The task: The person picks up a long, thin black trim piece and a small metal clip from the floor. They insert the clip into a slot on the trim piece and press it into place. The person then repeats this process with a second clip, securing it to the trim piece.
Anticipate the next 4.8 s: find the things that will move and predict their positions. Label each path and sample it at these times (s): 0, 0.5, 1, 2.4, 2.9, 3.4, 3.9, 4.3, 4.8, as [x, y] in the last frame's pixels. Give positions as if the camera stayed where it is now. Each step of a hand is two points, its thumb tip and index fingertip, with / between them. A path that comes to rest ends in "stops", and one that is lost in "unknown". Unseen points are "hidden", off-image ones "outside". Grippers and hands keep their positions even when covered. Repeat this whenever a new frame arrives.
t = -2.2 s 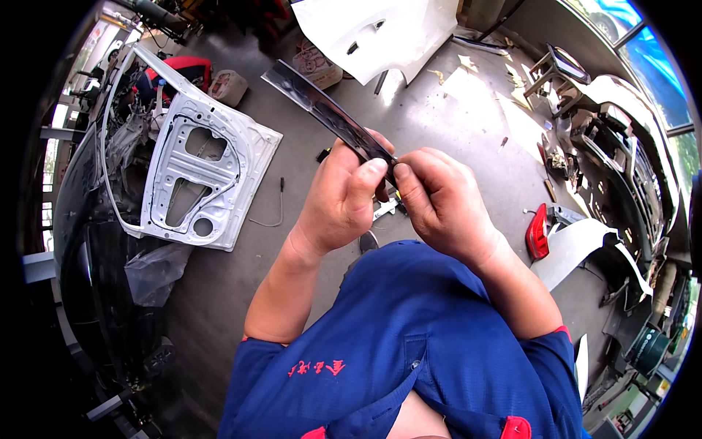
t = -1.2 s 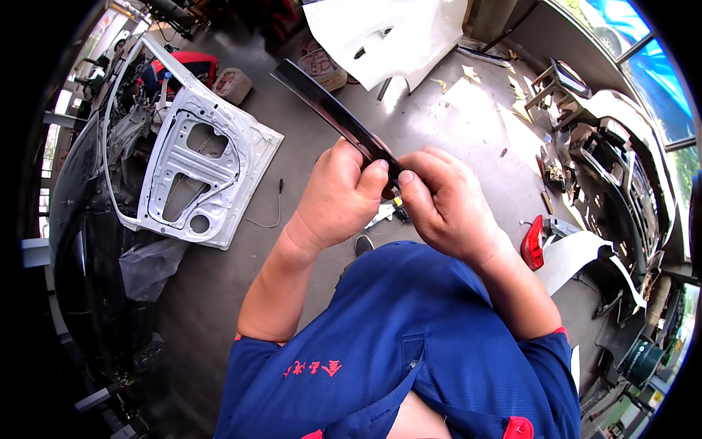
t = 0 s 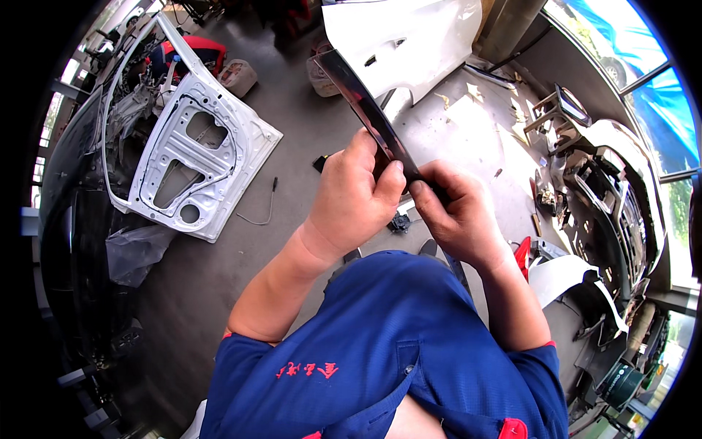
long thin black trim piece: [384, 134] [386, 133] [378, 131] [331, 125] [339, 132] [347, 118] [362, 106] [314, 87] [358, 109]
left hand: [393, 163]/[395, 150] [386, 156]/[393, 154] [387, 152]/[391, 154] [338, 129]/[349, 128] [321, 141]/[363, 138] [346, 131]/[368, 124] [392, 167]/[419, 145] [348, 119]/[384, 114] [401, 172]/[406, 154]
right hand: [418, 190]/[418, 188] [416, 185]/[420, 189] [407, 175]/[418, 185] [380, 178]/[391, 181] [379, 171]/[374, 172] [380, 132]/[387, 118] [394, 102]/[400, 100] [456, 119]/[436, 70] [426, 177]/[424, 158]

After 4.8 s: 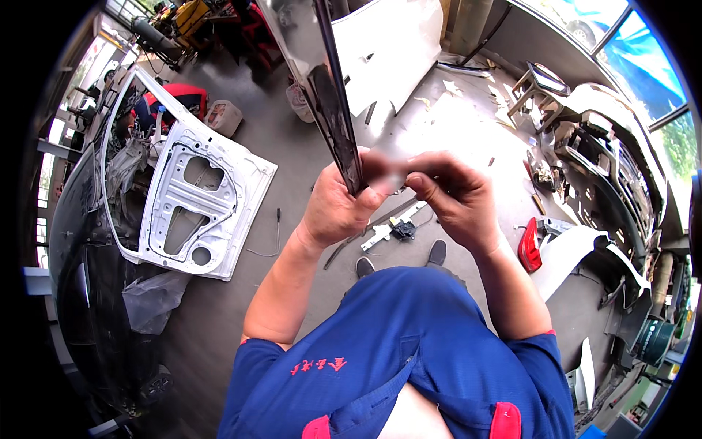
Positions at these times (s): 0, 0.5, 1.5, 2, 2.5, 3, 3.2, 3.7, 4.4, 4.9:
long thin black trim piece: [338, 134] [330, 134] [320, 133] [305, 158] [323, 138] [310, 141] [308, 144] [311, 140] [286, 159] [280, 160]
small black clip: hidden hidden [393, 193] [396, 196] [390, 195] [398, 188] [395, 194] [392, 190] [376, 190] [377, 189]
left hand: [386, 183]/[389, 165] [388, 179]/[387, 175] [387, 198]/[385, 198] [385, 192]/[389, 179] [388, 197]/[385, 196] [379, 187]/[387, 172] [388, 195]/[391, 183] [378, 183]/[379, 184] [370, 190]/[375, 183] [367, 189]/[374, 178]
right hand: [409, 182]/[404, 166] [413, 162]/[399, 155] [398, 199]/[392, 192] [407, 197]/[408, 198] [397, 198]/[397, 196] [407, 189]/[403, 191] [404, 193]/[398, 194] [389, 200]/[383, 178] [386, 193]/[383, 192] [388, 192]/[383, 192]

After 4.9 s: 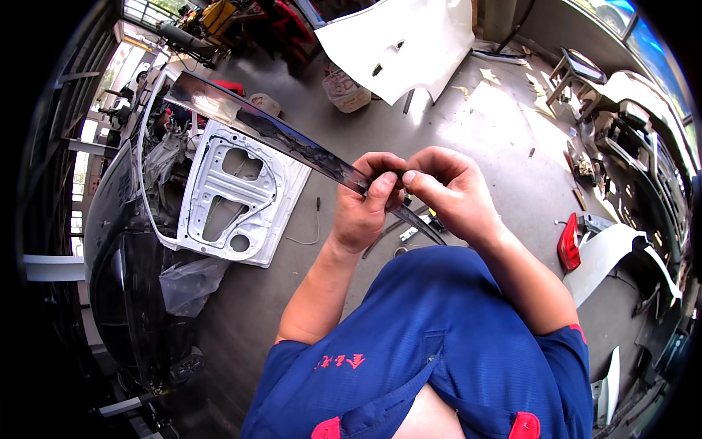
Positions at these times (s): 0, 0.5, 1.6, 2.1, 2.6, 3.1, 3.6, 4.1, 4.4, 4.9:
long thin black trim piece: [302, 148] [298, 150] [307, 138] [326, 137] [335, 139] [340, 138] [343, 142] [348, 133] [361, 137] [397, 130]
small black clip: [399, 176] [401, 178] [405, 175] [417, 177] [415, 180] [420, 184] [420, 187] [424, 185] [427, 183] [444, 191]
left hand: [389, 175]/[397, 164] [386, 174]/[391, 165] [379, 159]/[388, 159] [405, 180]/[411, 165] [408, 185]/[407, 182] [409, 187]/[412, 177] [405, 183]/[412, 176] [410, 184]/[411, 176] [413, 189]/[410, 179] [435, 200]/[435, 195]
right hand: [409, 178]/[406, 178] [413, 179]/[411, 176] [417, 180]/[414, 178] [429, 174]/[422, 182] [422, 181]/[419, 181] [430, 183]/[427, 186] [431, 188]/[430, 191] [423, 195]/[418, 184] [445, 189]/[438, 181] [451, 195]/[451, 184]

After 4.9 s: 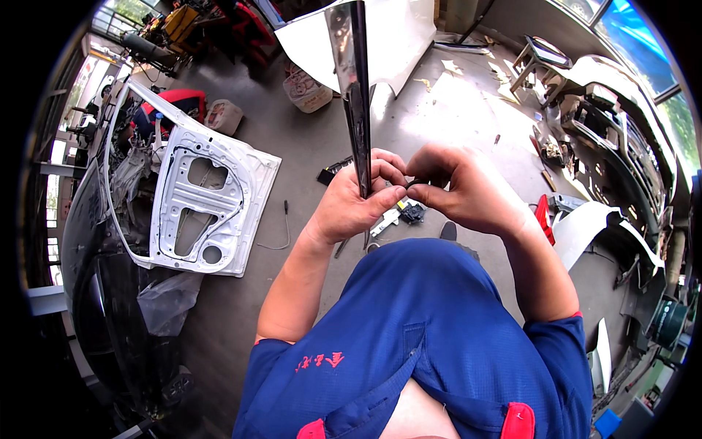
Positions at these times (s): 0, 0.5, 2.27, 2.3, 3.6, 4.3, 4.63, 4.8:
long thin black trim piece: [359, 126] [345, 148] [394, 117] [394, 117] [345, 119] [437, 130] [359, 119] [360, 110]
left hand: [402, 195]/[402, 189] [394, 199]/[402, 187] [410, 189]/[408, 180] [409, 189]/[407, 180] [393, 185]/[403, 172] [414, 190]/[408, 189] [398, 182]/[405, 170] [405, 187]/[413, 172]
right hand: [418, 188]/[418, 178] [426, 204]/[428, 199] [416, 185]/[419, 187] [417, 185]/[421, 188] [419, 187]/[424, 190] [418, 189]/[433, 188] [427, 186]/[430, 184] [425, 187]/[429, 182]

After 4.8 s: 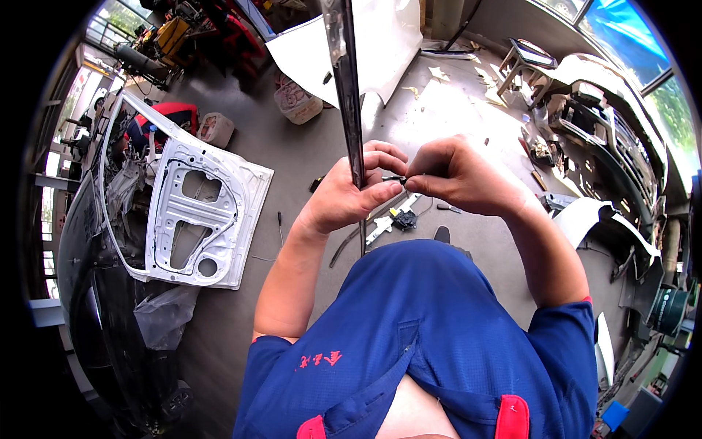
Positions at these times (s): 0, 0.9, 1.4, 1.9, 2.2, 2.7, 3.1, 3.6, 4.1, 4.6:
long thin black trim piece: [351, 115] [363, 115] [349, 116] [393, 109] [383, 112] [354, 112] [338, 111] [328, 109] [340, 107] [323, 117]
small black clip: [403, 180] [404, 175] [399, 170] [406, 169] [404, 164] [396, 164] [394, 162] [396, 154] [397, 157] hidden
left hand: [397, 187]/[404, 173] [396, 184]/[392, 182] [389, 179]/[390, 172] [406, 178]/[404, 174] [403, 180]/[397, 179] [391, 172]/[393, 173] [391, 168]/[389, 158] [389, 163]/[387, 155] [391, 164]/[389, 160] [364, 175]/[368, 142]
right hand: [415, 186]/[420, 182] [415, 175]/[410, 168] [418, 167]/[419, 171] [416, 169]/[423, 169] [417, 159]/[413, 150] [403, 158]/[401, 158] [406, 155]/[406, 151] [409, 151]/[409, 151] [406, 145]/[405, 147] [417, 135]/[416, 132]

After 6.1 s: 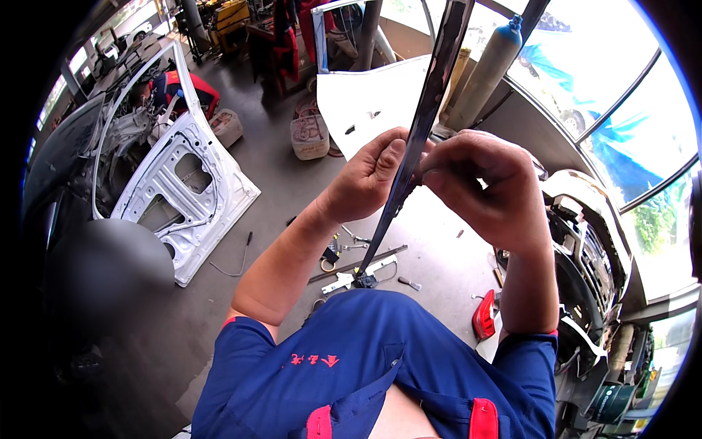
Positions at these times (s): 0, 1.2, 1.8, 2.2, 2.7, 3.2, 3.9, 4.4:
long thin black trim piece: [419, 132] [427, 128] [436, 116] [439, 117] [437, 123] [429, 137] [434, 143] [419, 150]
left hand: [399, 140]/[426, 143] [403, 139]/[435, 147] [415, 147]/[438, 155] [421, 150]/[440, 155] [417, 158]/[431, 164] [415, 167]/[433, 175] [412, 181]/[445, 164] [407, 180]/[438, 165]
right hand: [431, 177]/[433, 165] [440, 143]/[438, 136] [437, 143]/[437, 133] [439, 140]/[443, 132] [444, 129]/[468, 104] [440, 144]/[437, 119] [431, 168]/[436, 139] [432, 169]/[428, 144]

